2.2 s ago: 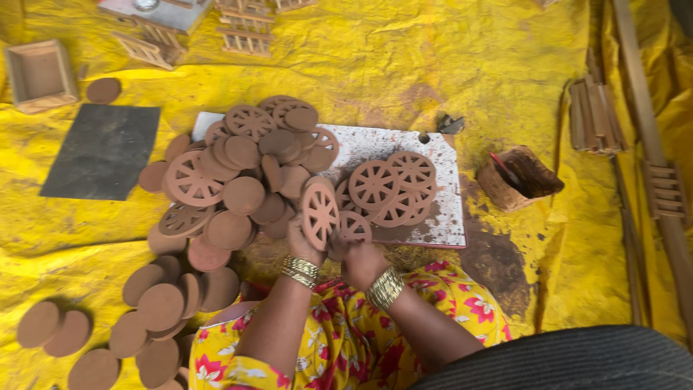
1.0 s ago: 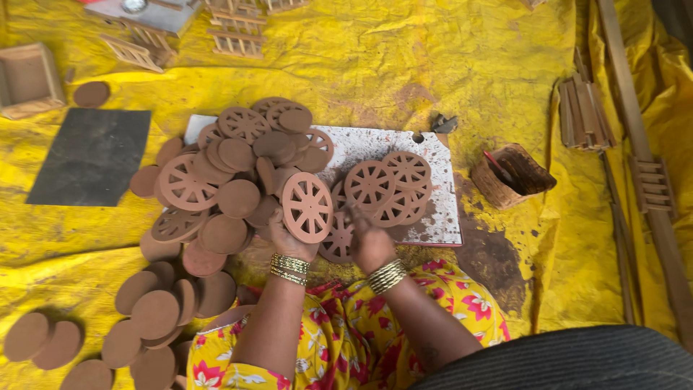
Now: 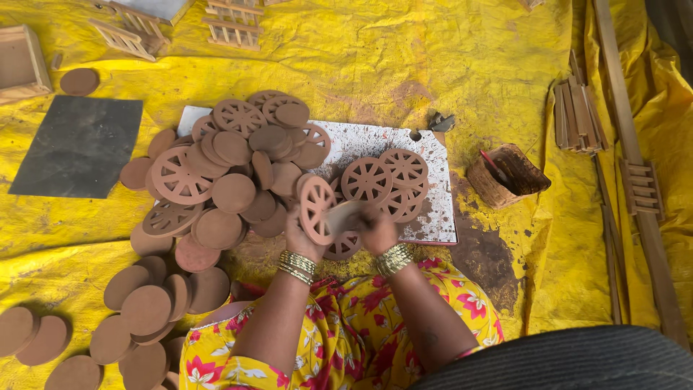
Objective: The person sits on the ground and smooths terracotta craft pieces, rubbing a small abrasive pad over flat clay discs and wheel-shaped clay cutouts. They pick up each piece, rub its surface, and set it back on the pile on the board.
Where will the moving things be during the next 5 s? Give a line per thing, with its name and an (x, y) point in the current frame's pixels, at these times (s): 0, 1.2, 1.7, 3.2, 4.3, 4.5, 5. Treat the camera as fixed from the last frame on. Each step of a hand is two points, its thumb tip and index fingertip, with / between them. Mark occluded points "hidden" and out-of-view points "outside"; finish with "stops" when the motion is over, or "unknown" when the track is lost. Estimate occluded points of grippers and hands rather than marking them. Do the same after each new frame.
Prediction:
small grey abrasive pad: (346, 216) (353, 210) (351, 204) (329, 229) (371, 183) (379, 177) (351, 200)
spoked terracotta wheel: (316, 210) (319, 211) (324, 212) (326, 207) (359, 180) (368, 165) (356, 157)
left hand: (295, 205)/(318, 195) (298, 203)/(315, 196) (312, 206)/(322, 197) (309, 199)/(314, 196) (312, 204)/(316, 204) (315, 202)/(320, 200) (264, 172)/(255, 166)
right hand: (360, 221)/(357, 212) (369, 215)/(364, 208) (363, 210)/(362, 202) (340, 232)/(336, 226) (374, 188)/(377, 187) (383, 182)/(386, 176) (357, 192)/(358, 192)

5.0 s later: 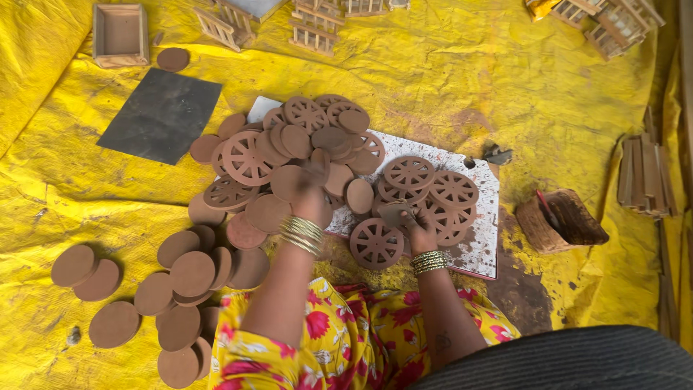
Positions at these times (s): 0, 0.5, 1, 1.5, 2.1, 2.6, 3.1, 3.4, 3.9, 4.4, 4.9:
small grey abrasive pad: (395, 214) (390, 221) (393, 230) (385, 231) (366, 227) (378, 233) hidden hidden hidden hidden (389, 233)
spoked terracotta wheel: (250, 158) (253, 154) (257, 161) (289, 178) (375, 211) (376, 228) (376, 226) (369, 224) (367, 225) (373, 230) (380, 238)
left hand: (319, 171)/(309, 163) (252, 162)/(229, 162) (263, 161)/(233, 152) (280, 180)/(287, 177) (357, 204)/(372, 202) (372, 211)/(380, 208) (363, 204)/(376, 209) (365, 211)/(373, 205) (365, 216)/(368, 205) (366, 209)/(371, 197) (370, 215)/(381, 210)
right hand: (403, 208)/(404, 208) (393, 212)/(393, 212) (398, 222)/(396, 217) (390, 228)/(396, 211) (374, 238)/(364, 220) (382, 245)/(378, 220) (378, 255)/(374, 227) (378, 254)/(372, 227) (378, 257)/(374, 229) (379, 253)/(376, 225) (385, 241)/(387, 217)

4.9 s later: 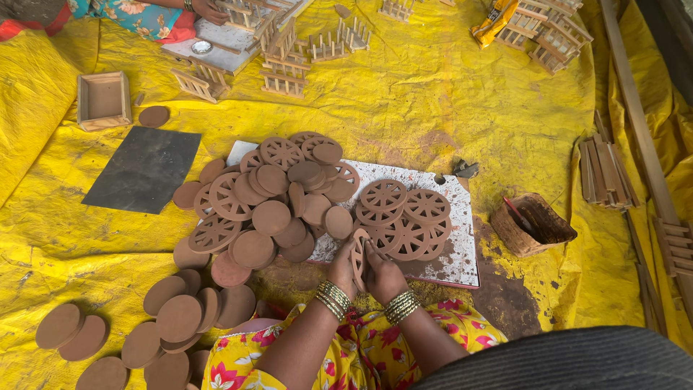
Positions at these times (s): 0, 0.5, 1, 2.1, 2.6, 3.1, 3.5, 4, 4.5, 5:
small grey abrasive pad: (369, 255) (371, 254) hidden (373, 255) (366, 261) (359, 267) (352, 273) (373, 254) (393, 237) (375, 251)
spoked terracotta wheel: (360, 260) (361, 263) (362, 261) (366, 266) (360, 258) (357, 256) (343, 250) (353, 251) (376, 266) (379, 262)
left hand: (350, 240)/(361, 234) (350, 237)/(362, 234) (353, 236)/(366, 234) (357, 240)/(367, 238) (350, 237)/(357, 236) (346, 235)/(355, 233) (335, 232)/(342, 236) (339, 233)/(353, 234) (374, 259)/(381, 241) (385, 263)/(380, 261)
right hand: (366, 263)/(366, 239) (367, 260)/(365, 235) (367, 263)/(365, 240) (367, 262)/(368, 241) (363, 271)/(364, 248) (363, 277)/(364, 255) (361, 293)/(351, 263) (353, 285)/(348, 253) (385, 242)/(392, 221) (383, 254)/(382, 240)

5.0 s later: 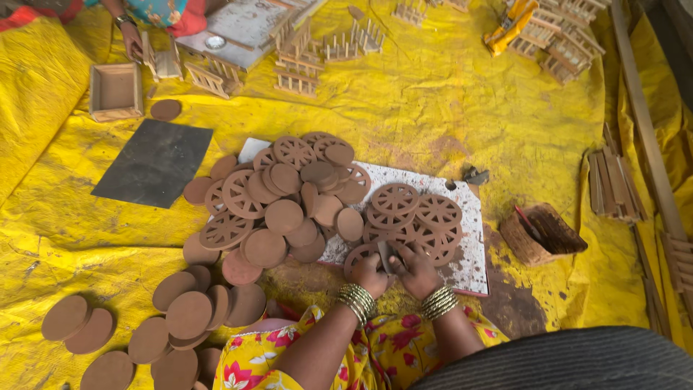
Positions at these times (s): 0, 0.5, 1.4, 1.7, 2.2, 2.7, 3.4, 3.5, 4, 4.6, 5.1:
small grey abrasive pad: (386, 255) (385, 253) (396, 250) (387, 259) (356, 276) (355, 279) (388, 247) (390, 245) (395, 245) (373, 248) (380, 250)
spoked terracotta wheel: (388, 265) (386, 267) (393, 281) (362, 230) (355, 232) (347, 231) (377, 252) (379, 252) (380, 257) (380, 255) (363, 247)
left hand: (393, 267)/(388, 264) (390, 265)/(387, 265) (400, 295)/(403, 288) (370, 249)/(368, 232) (345, 231)/(362, 231) (333, 230)/(347, 225) (352, 242)/(375, 242) (356, 240)/(378, 239) (361, 245)/(380, 244) (361, 251)/(374, 249) (344, 238)/(357, 236)
right hand: (393, 258)/(392, 243) (387, 257)/(385, 247) (403, 253)/(395, 241) (395, 243)/(387, 248) (367, 288)/(359, 263) (371, 289)/(358, 266) (388, 263)/(386, 239) (389, 263)/(389, 237) (394, 259)/(396, 232) (378, 268)/(380, 239) (374, 269)/(371, 259)

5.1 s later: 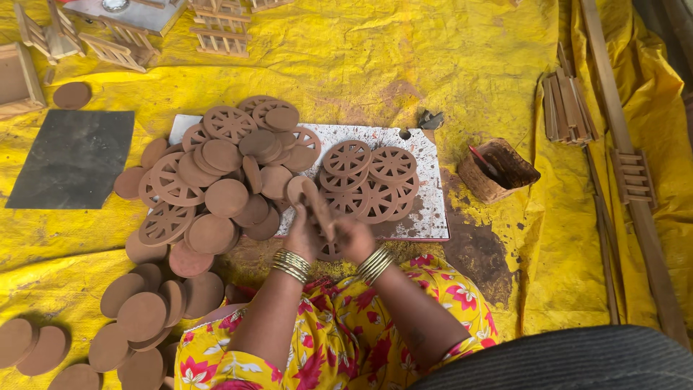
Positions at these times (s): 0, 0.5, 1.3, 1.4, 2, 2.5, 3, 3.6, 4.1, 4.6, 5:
small grey abrasive pad: (335, 210) (343, 211) (318, 221) (332, 213) (332, 212) (308, 225) (306, 247) (314, 220) (311, 226) (295, 248) (353, 214)
spoked terracotta wheel: (318, 209) (329, 230) (326, 226) (320, 225) (319, 223) (311, 213) (304, 209) (317, 218) (325, 224) (298, 214) (313, 203)
left hand: (297, 204)/(312, 199) (306, 213)/(331, 206) (299, 216)/(320, 206) (299, 217)/(319, 206) (298, 216)/(319, 206) (286, 211)/(306, 198) (279, 208)/(302, 198) (291, 211)/(313, 204) (306, 213)/(325, 205) (278, 203)/(299, 197) (279, 200)/(295, 194)
right hand: (332, 229)/(327, 220) (345, 221)/(343, 193) (330, 238)/(319, 209) (335, 227)/(333, 199) (334, 229)/(331, 199) (328, 239)/(315, 224) (324, 261)/(315, 261) (332, 236)/(314, 217) (331, 234)/(318, 213) (320, 264)/(296, 245) (347, 208)/(341, 205)

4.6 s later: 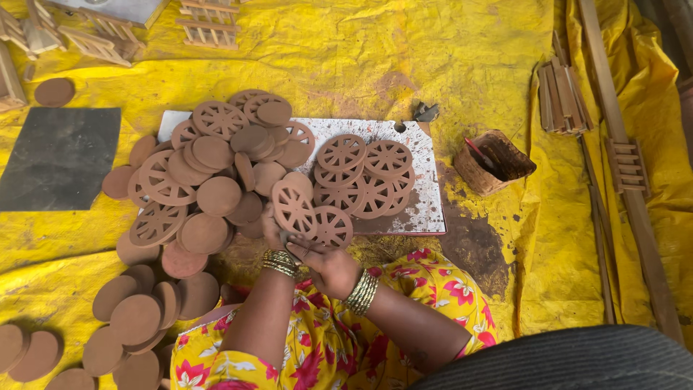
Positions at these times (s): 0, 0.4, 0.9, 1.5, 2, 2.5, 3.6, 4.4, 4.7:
small grey abrasive pad: (292, 245) (350, 209) (386, 181) (316, 214) (260, 247) (367, 253) (381, 238) (333, 211) (324, 231)
spoked terracotta wheel: (295, 210) (309, 198) (387, 156) (390, 141) stops
spoked terracotta wheel: (170, 178) (170, 178) (170, 178) (170, 178) (181, 169) (176, 167) (326, 221) stops
left hand: (274, 200)/(295, 193) (275, 197)/(291, 190) (309, 204)/(313, 198) (223, 181)/(224, 167) (179, 180)/(172, 177) (182, 167)/(168, 168) (312, 214)/(316, 196) (310, 194)/(329, 190) (309, 196)/(325, 196)
right hand: (318, 261)/(294, 242) (344, 203)/(338, 200) (397, 176)/(394, 171) (322, 212)/(320, 209) (266, 247)/(264, 244) (376, 255)/(374, 255) (383, 254)/(384, 237) (343, 222)/(331, 197) (338, 237)/(322, 214)

